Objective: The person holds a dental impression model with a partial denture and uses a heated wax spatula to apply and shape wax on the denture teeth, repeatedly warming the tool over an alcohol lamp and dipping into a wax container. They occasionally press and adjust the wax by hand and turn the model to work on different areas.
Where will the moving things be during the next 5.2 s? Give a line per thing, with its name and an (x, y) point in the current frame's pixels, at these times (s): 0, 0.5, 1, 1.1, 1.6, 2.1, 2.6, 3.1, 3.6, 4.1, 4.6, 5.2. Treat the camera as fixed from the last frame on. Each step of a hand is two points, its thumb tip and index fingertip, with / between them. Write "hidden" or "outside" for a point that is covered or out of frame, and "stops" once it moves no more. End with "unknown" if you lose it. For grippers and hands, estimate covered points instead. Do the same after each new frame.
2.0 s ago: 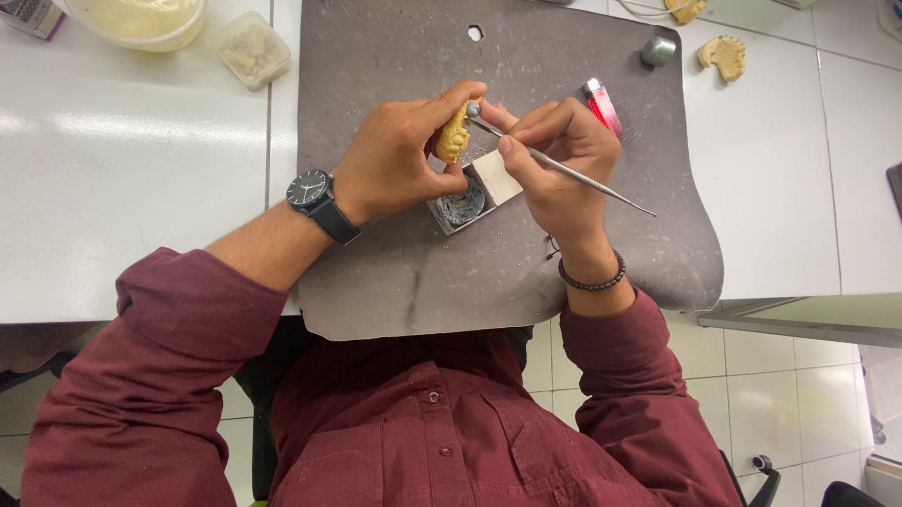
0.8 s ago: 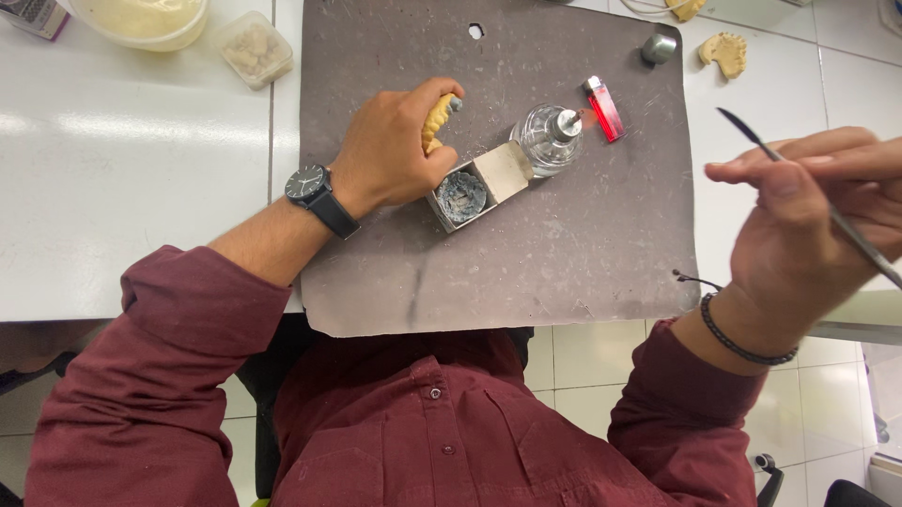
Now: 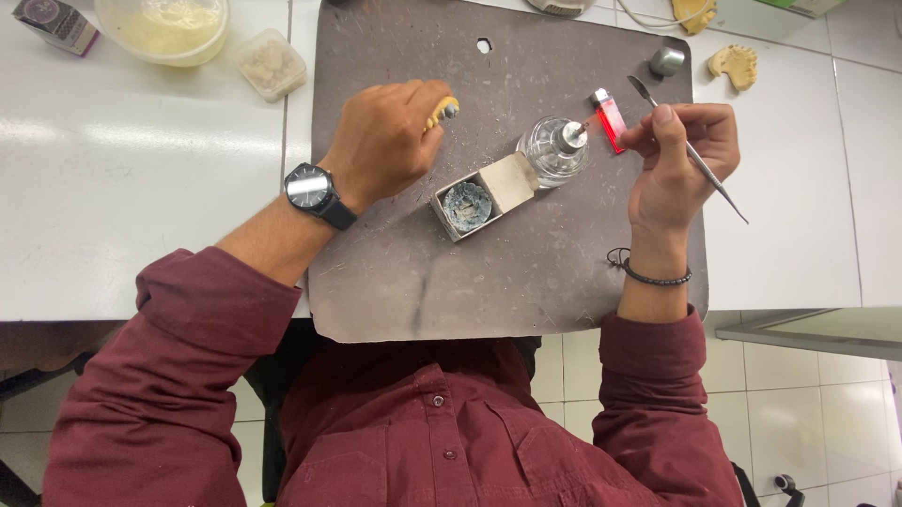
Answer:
yellow dental model with blue-gray wax teeth: (443, 111) (413, 88) (421, 103) (420, 101) (425, 106) (433, 107) (432, 108) (438, 120) (445, 127) stops
metal wax spatula: (689, 149) (672, 170) (659, 178) (657, 177) (642, 199) (539, 228) (537, 229) (543, 180) (535, 188) stops
left hand: (434, 118)/(444, 98) (433, 108)/(435, 76) (446, 103)/(438, 83) (446, 103)/(438, 83) (450, 106)/(443, 85) (454, 110)/(449, 90) (454, 111)/(448, 91) (461, 127)/(457, 100) (459, 133)/(461, 111) stops
right hand: (665, 107)/(675, 117) (634, 126)/(654, 148) (617, 131)/(638, 152) (618, 132)/(639, 151) (587, 157)/(605, 159) (504, 211)/(520, 219) (502, 213)/(518, 219) (494, 145)/(509, 145) (486, 149)/(502, 157) (483, 149)/(497, 158) stops

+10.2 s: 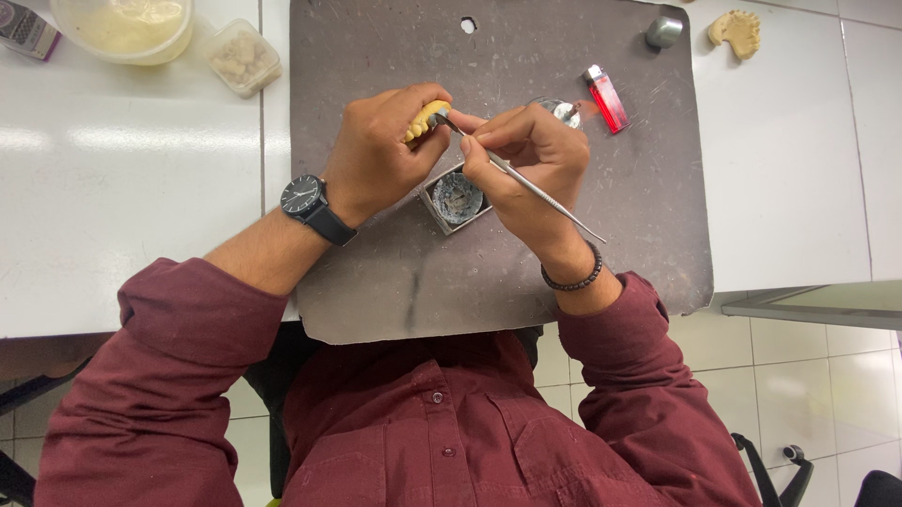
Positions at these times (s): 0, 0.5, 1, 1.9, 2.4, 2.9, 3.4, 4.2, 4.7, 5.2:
yellow dental model with blue-gray wax teeth: (427, 118) (427, 119) (427, 119) (426, 123) (413, 117) (404, 92) (410, 92) (407, 87) (414, 109) (414, 112)
metal wax spatula: (521, 179) (523, 180) (525, 184) (697, 169) (703, 127) (685, 101) (700, 95) (691, 87) (675, 99) (660, 121)
left hand: (442, 122)/(446, 100) (442, 123)/(445, 101) (443, 126)/(447, 102) (454, 130)/(445, 113) (452, 125)/(430, 115) (443, 98)/(417, 90) (461, 97)/(431, 84) (466, 86)/(431, 73) (457, 115)/(434, 99) (450, 120)/(428, 108)
right hand: (469, 136)/(483, 146) (468, 135)/(482, 145) (469, 139)/(486, 149) (674, 104)/(692, 120) (690, 69)/(696, 89) (685, 34)/(686, 58) (712, 18)/(710, 42) (697, 8)/(697, 36) (669, 26)/(674, 51) (624, 73)/(637, 77)

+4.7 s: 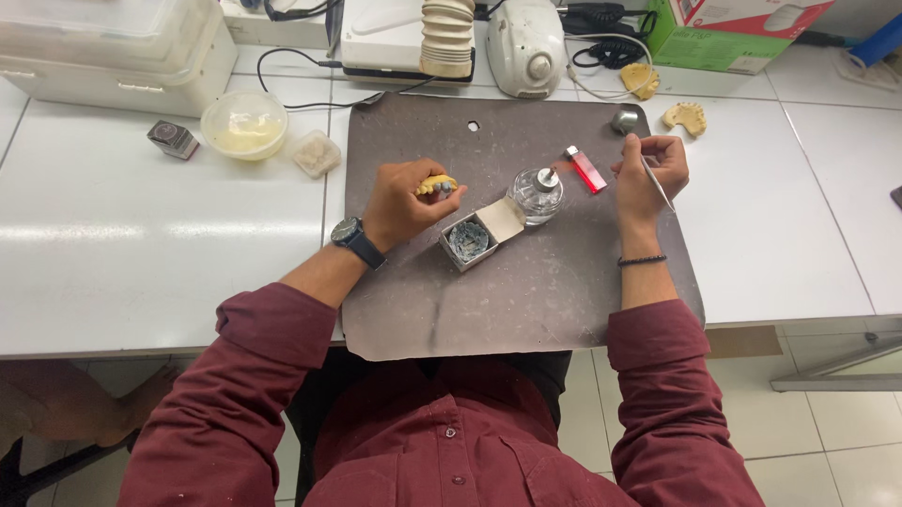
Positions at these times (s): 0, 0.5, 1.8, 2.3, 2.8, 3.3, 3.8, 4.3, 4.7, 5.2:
metal wax spatula: (648, 169) (639, 186) (559, 238) (528, 252) (529, 250) (520, 205) (511, 227) (511, 235) stops
left hand: (470, 187)/(452, 177) (465, 192)/(448, 185) (458, 190)/(439, 184) (465, 199)/(446, 190) (465, 198)/(447, 189) (469, 201)/(454, 189) stops
right hand: (632, 117)/(640, 134) (603, 152)/(614, 154) (521, 227)/(529, 224) (494, 241)/(505, 243) (492, 237)/(505, 239) (471, 187)/(481, 180) (470, 196)/(484, 202) (467, 203)/(481, 208) stops

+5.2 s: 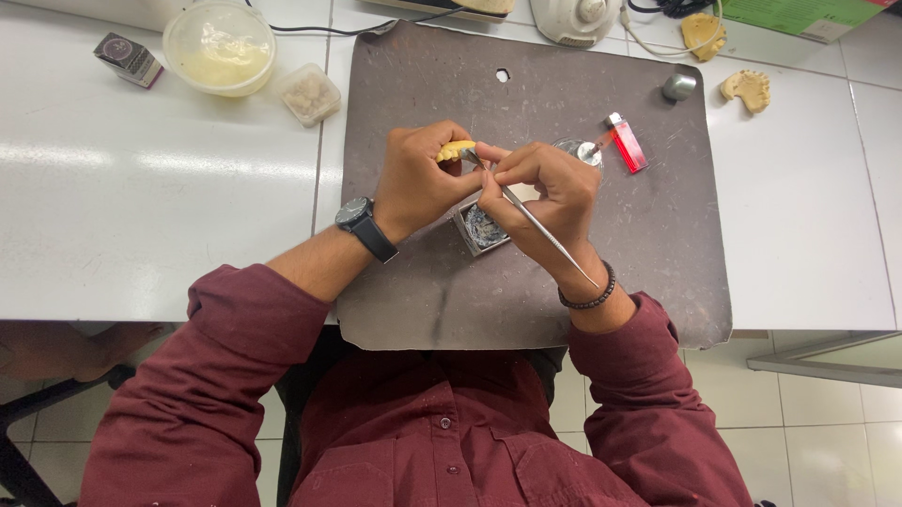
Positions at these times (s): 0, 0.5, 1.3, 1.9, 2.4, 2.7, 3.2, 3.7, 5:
yellow dental model with blue-gray wax teeth: (455, 151) (455, 151) (446, 137) (431, 130) (434, 133) (435, 133) (445, 134) stops
metal wax spatula: (531, 217) (530, 218) (686, 196) (632, 206) (631, 214) (630, 214) (698, 216) (520, 195) (667, 208)
left hand: (488, 166)/(471, 158) (489, 167)/(470, 156) (482, 145)/(465, 146) (470, 139)/(454, 137) (472, 144)/(457, 138) (473, 144)/(458, 137) (480, 145)/(466, 137) (473, 142)/(464, 129) (473, 139)/(457, 132)
right hand: (484, 173)/(501, 180) (483, 174)/(502, 181) (650, 146)/(668, 152) (604, 165)/(622, 171) (604, 169)/(619, 177) (603, 170)/(618, 178) (662, 161)/(678, 165) (470, 156)/(483, 158) (635, 140)/(619, 174)

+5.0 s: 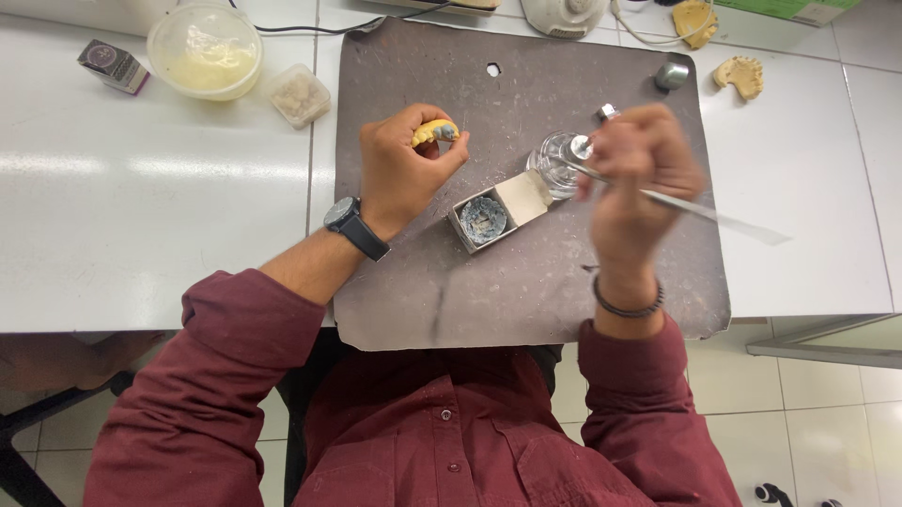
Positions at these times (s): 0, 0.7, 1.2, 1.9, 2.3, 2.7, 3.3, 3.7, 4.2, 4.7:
yellow dental model with blue-gray wax teeth: (435, 132) (433, 132) (441, 146) (452, 151) (456, 158) stops
metal wax spatula: (662, 199) (622, 191) stops
left hand: (465, 135)/(449, 129) (468, 138)/(455, 133) (475, 157)/(463, 147) (474, 159)/(459, 127) (468, 163)/(460, 123) stops
right hand: (628, 132)/(613, 166) (621, 185)/(642, 182) (586, 191)/(603, 175) (465, 164)/(474, 142) (467, 166)/(480, 152) stops

